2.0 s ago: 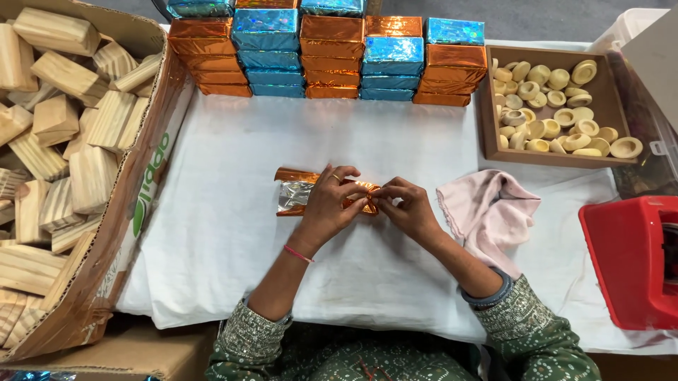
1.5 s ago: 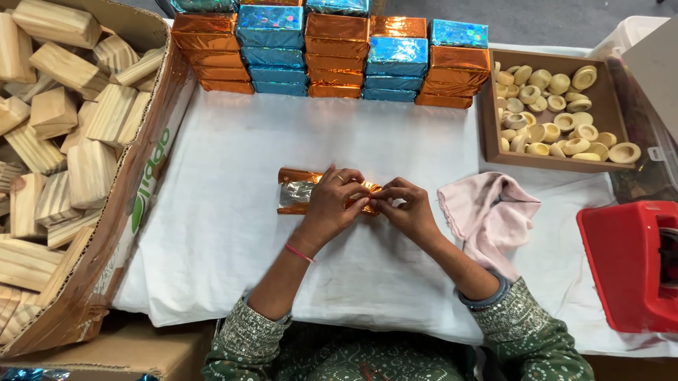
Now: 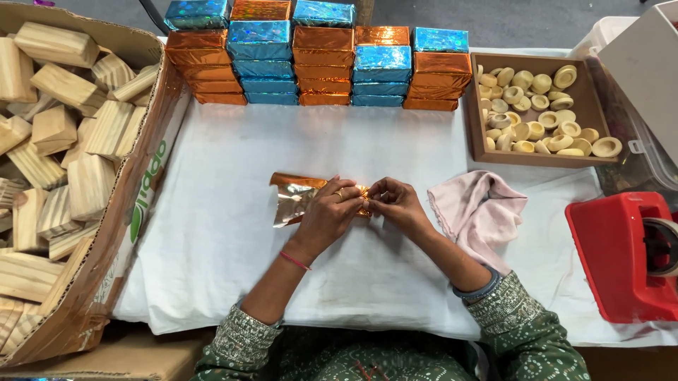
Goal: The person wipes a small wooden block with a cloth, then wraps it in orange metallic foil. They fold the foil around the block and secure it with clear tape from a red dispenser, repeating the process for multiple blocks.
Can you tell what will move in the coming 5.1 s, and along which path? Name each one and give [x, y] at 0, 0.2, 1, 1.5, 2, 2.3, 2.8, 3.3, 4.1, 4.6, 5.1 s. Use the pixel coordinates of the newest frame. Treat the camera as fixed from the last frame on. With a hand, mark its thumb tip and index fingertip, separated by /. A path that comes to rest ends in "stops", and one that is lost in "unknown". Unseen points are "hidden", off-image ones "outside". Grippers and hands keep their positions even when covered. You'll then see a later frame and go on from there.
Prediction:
piece of clear tape: hidden hidden hidden hidden outside outside hidden hidden [366, 189] [382, 185] [383, 186]
right hand: [367, 202]/[370, 196] [367, 201]/[372, 191] outside outside outside outside outside [439, 224]/[438, 226] [367, 188]/[375, 194] [375, 189]/[379, 183] [373, 188]/[381, 187]

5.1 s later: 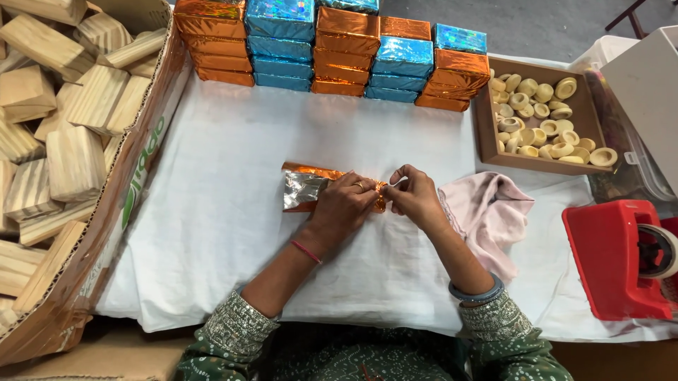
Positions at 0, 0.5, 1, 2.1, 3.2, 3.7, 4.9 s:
wooden block in orange foil: [336, 190] [339, 192] [339, 193] [350, 198] [347, 198] [340, 187] [337, 184]
piece of clear tape: hidden hidden hidden outside [670, 328] [532, 265] [383, 181]
left hand: [374, 200]/[375, 194] [375, 199]/[372, 195] [376, 199]/[372, 194] [383, 205]/[386, 182] [378, 207]/[385, 181] [370, 195]/[381, 167] [368, 196]/[377, 160]
right hand: [385, 186]/[392, 185] [401, 212]/[410, 206] [382, 222]/[381, 196] outside outside [547, 274]/[541, 265] [379, 194]/[397, 176]

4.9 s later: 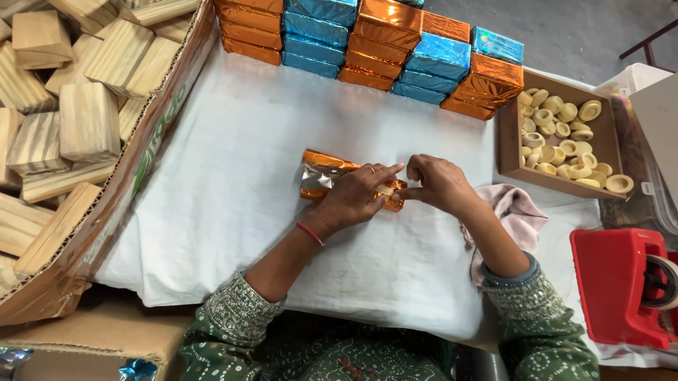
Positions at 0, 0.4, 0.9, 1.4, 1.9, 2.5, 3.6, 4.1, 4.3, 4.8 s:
wooden block in orange foil: [355, 182] [354, 184] [359, 191] [396, 174] [408, 174] [406, 177] [405, 177] [407, 184] stops
left hand: [386, 198]/[400, 162] [386, 185]/[398, 162] [361, 161]/[370, 140] [359, 166]/[355, 136] [386, 201]/[379, 181] [374, 169]/[367, 171] [383, 173]/[390, 155] [385, 180]/[388, 170] [385, 182]/[391, 166] [379, 181]/[378, 175]
right hand: [395, 197]/[415, 180] [415, 174]/[418, 168] [402, 197]/[417, 158] [423, 201]/[432, 157] [414, 200]/[425, 160] [417, 199]/[421, 161] [393, 190]/[400, 168] [402, 199]/[404, 175] [403, 200]/[406, 170] [401, 198]/[397, 175]

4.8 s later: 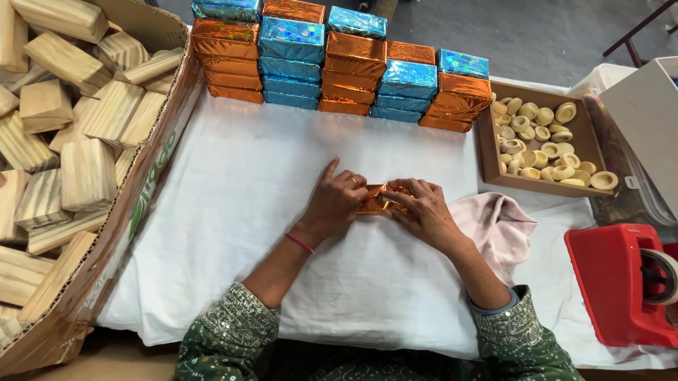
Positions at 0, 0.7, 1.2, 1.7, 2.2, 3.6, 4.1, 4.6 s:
left hand: [365, 200]/[364, 194] [373, 204]/[373, 196] [374, 199]/[375, 195] [373, 198]/[371, 194] [347, 199]/[355, 173] [355, 187]/[359, 188] [380, 189]/[355, 182] [359, 195]/[361, 185]
right hand: [387, 216]/[381, 194] [387, 216]/[382, 194] [385, 217]/[383, 187] [381, 207]/[381, 194] [381, 206]/[381, 197] [372, 209]/[377, 198] [373, 210]/[377, 195] [377, 208]/[381, 200]

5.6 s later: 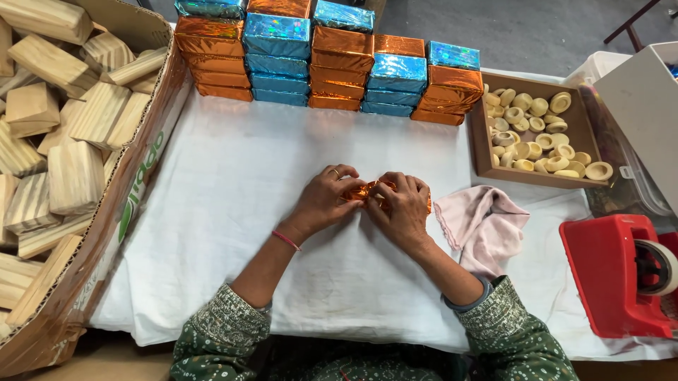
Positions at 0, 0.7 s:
left hand: [361, 204]/[362, 186] [349, 188]/[352, 187]

